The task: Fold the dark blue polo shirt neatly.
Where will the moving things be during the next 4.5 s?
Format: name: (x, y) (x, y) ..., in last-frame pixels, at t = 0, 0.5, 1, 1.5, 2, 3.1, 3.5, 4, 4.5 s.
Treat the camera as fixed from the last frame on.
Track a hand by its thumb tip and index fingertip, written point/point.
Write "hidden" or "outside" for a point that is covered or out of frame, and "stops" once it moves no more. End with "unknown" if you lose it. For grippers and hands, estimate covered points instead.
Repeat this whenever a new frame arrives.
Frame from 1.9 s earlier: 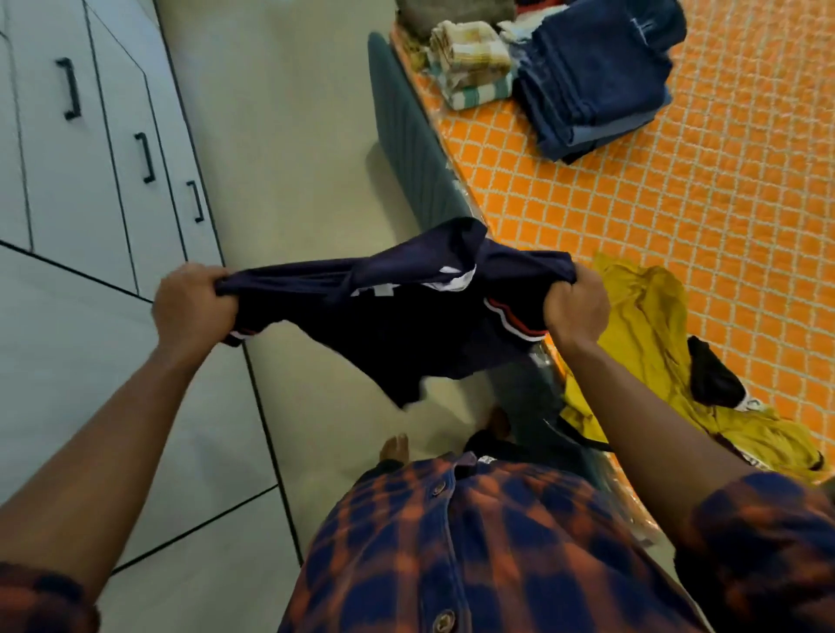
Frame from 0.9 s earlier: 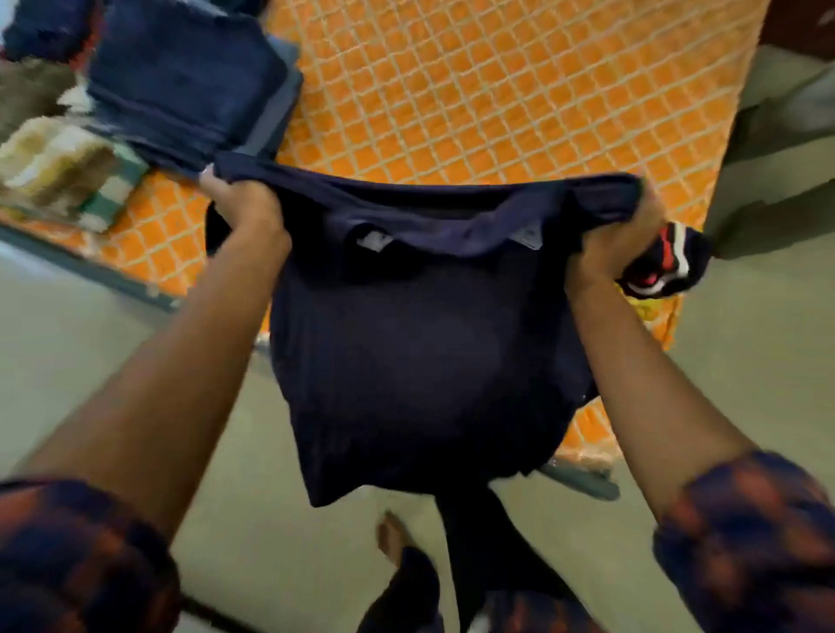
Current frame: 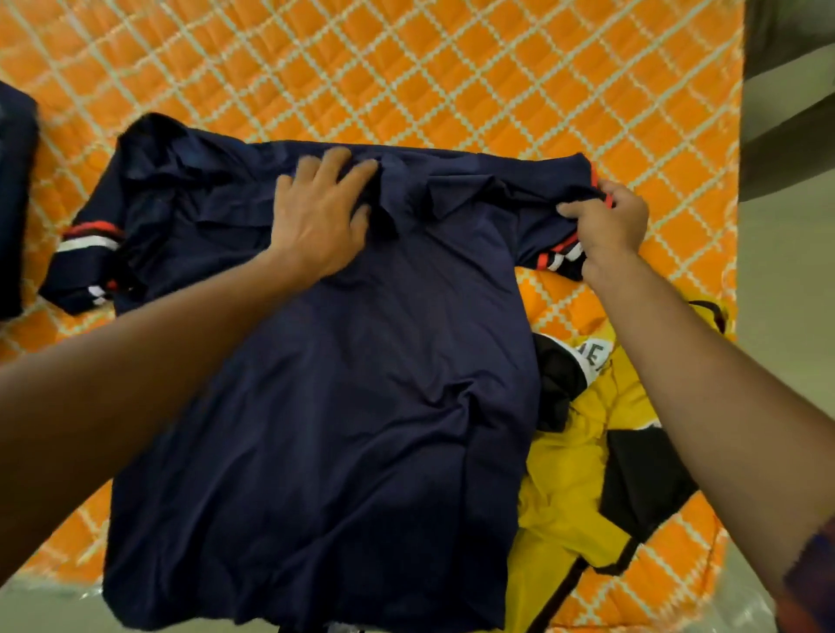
dark blue polo shirt: (333, 372) (340, 353) (346, 326) (329, 338) (320, 331) (323, 326) (294, 314) (312, 315) (309, 338)
left hand: (363, 208)/(362, 157) (455, 216)/(464, 172) (446, 51)/(468, 43) (375, 199)/(376, 171) (353, 85)/(357, 75) (122, 244)/(103, 216) outside (253, 180)/(233, 162) (484, 383)/(448, 389)
right hand: (559, 206)/(589, 184) (595, 178)/(606, 171) (601, 160)/(608, 141) (453, 163)/(448, 153) (400, 155)/(408, 135) (210, 213)/(204, 174) (161, 183)/(158, 136) (364, 111)/(362, 99) (458, 197)/(467, 200)

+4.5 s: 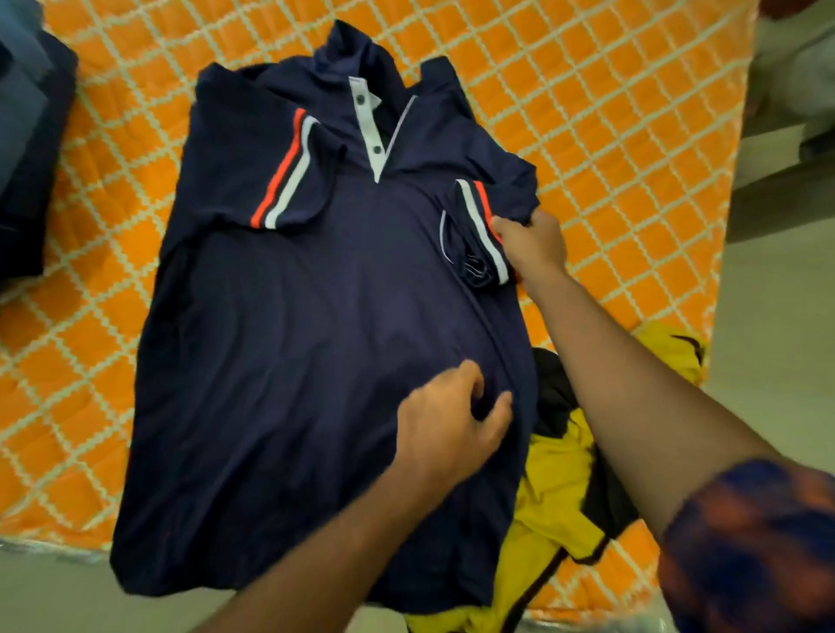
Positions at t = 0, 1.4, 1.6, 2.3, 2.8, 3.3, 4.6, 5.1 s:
dark blue polo shirt: (333, 333) (242, 341) (239, 338) (235, 320) (173, 478) (134, 464) (139, 461) (180, 401)
left hand: (510, 394)/(476, 397) (182, 494)/(194, 491) (145, 503)/(157, 516) (148, 537)/(151, 523) outside (3, 445)/outside (46, 495)/(43, 526) (97, 310)/(108, 272)
right hand: (492, 219)/(498, 223) (165, 134)/(194, 109) (182, 171)/(191, 144) (256, 530)/(281, 529) outside/(216, 623) (207, 462)/(202, 456) (196, 530)/(197, 550) (254, 313)/(270, 284)

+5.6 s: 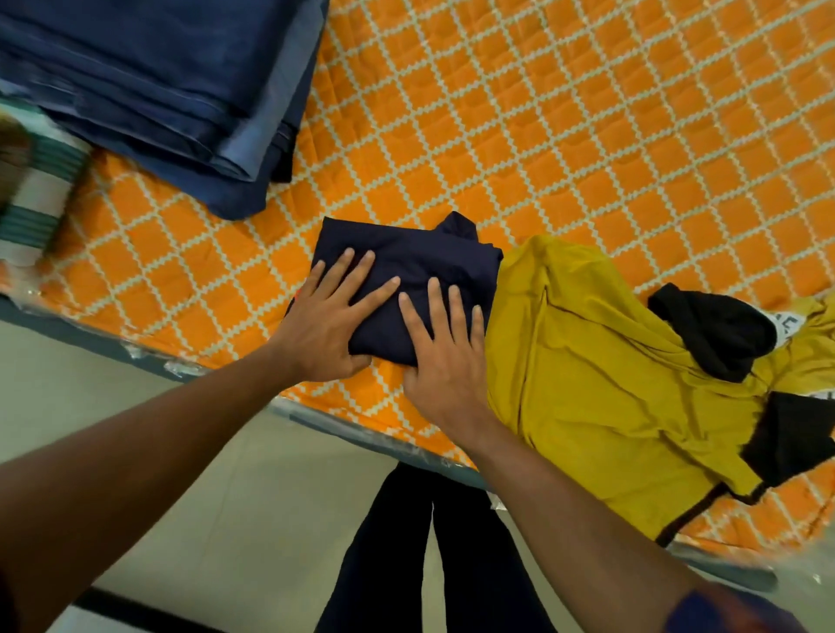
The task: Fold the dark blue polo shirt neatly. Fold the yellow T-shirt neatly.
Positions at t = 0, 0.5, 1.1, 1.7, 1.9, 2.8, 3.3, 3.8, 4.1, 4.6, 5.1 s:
dark blue polo shirt: (398, 287) (312, 293) outside outside outside hidden hidden hidden hidden hidden hidden
yellow and black T-shirt: (633, 392) hidden hidden hidden hidden (637, 378) (682, 408) (527, 390) (545, 385) (573, 342) (632, 371)
left hand: (373, 357)/(390, 281) (238, 259)/(273, 253) outside outside outside (529, 282)/(523, 245) (557, 286)/(550, 272) (361, 364)/(333, 338) (528, 311)/(513, 219) (420, 154)/(426, 165) (592, 310)/(588, 314)
right hand: (415, 360)/(411, 296) (386, 260)/(386, 260) outside outside outside (619, 291)/(634, 271) (686, 327)/(682, 308) (523, 308)/(513, 291) (588, 290)/(634, 253) (661, 272)/(683, 269) (597, 220)/(562, 242)

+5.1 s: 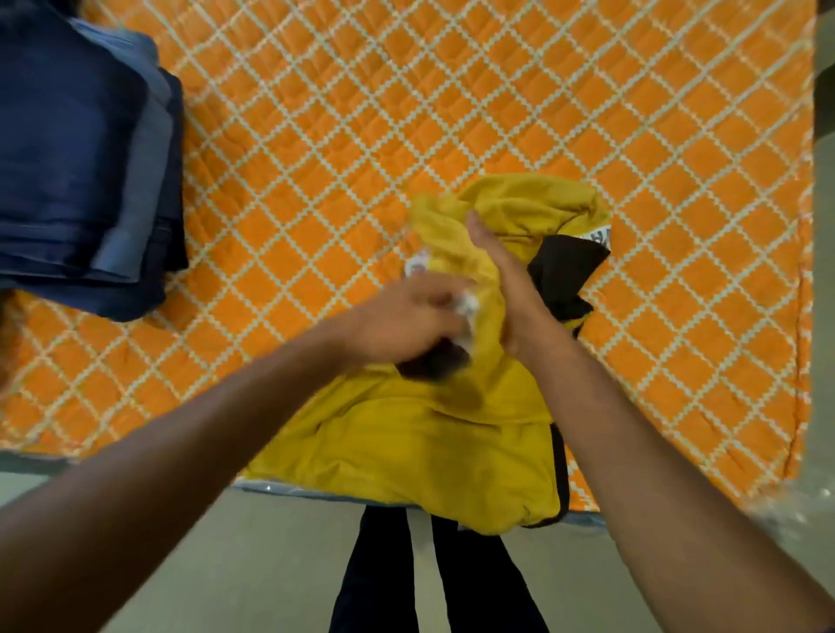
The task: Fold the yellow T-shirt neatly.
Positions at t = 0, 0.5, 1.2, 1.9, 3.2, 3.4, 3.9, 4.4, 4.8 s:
yellow and black T-shirt: (457, 385) (494, 400) (387, 434) outside (429, 374) (425, 367) (400, 346) (415, 303) (437, 315)
left hand: (456, 320)/(448, 327) (518, 346)/(550, 295) (269, 441)/(261, 416) outside (379, 310)/(355, 272) (371, 282)/(338, 241) (335, 185)/(335, 182) (470, 167)/(455, 122) (600, 214)/(588, 156)
right hand: (447, 231)/(434, 257) (549, 352)/(538, 343) (392, 403)/(407, 402) outside (501, 280)/(505, 245) (492, 268)/(511, 225) (517, 174)/(523, 172) (580, 176)/(622, 164) (670, 166)/(673, 162)

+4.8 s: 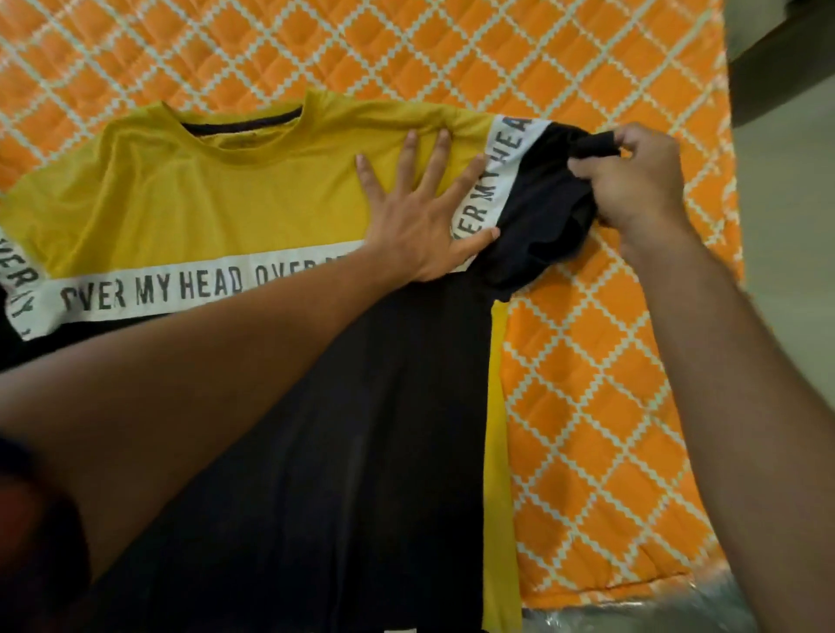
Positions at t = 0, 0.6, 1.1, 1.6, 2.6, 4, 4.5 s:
yellow and black T-shirt: (307, 372) (275, 379) (259, 376) (232, 383) (256, 392) (378, 396) (391, 375)
left hand: (496, 229)/(477, 158) (100, 303)/(119, 288) outside outside (83, 431)/(27, 416) (536, 604)/(489, 612) (337, 579)/(309, 586)
right hand: (569, 166)/(573, 162) (373, 256)/(383, 228) outside outside (76, 261)/(16, 242) (454, 224)/(421, 177) (465, 560)/(505, 487)

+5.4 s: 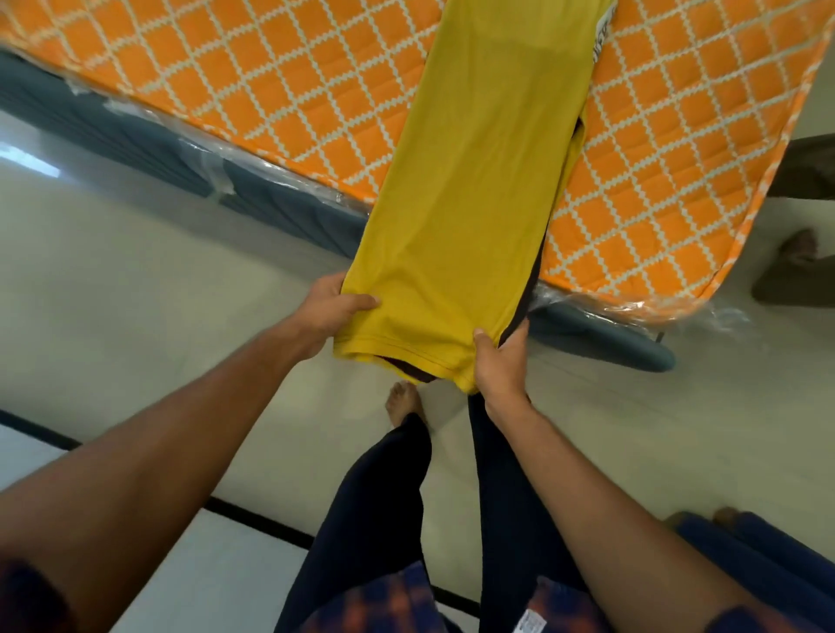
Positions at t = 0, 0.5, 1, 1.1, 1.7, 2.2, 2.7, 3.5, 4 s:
yellow and black T-shirt: (476, 176) (475, 179) (514, 96) (522, 96) (523, 130) (519, 148) (517, 126) outside outside
left hand: (381, 298)/(372, 282) (347, 265)/(344, 253) unknown
right hand: (478, 329)/(511, 309) (492, 342)/(488, 302) (646, 28)/(640, 44) (626, 73)/(641, 54) (539, 202)/(561, 194) (588, 133)/(595, 117) (518, 189)/(524, 166) outside outside

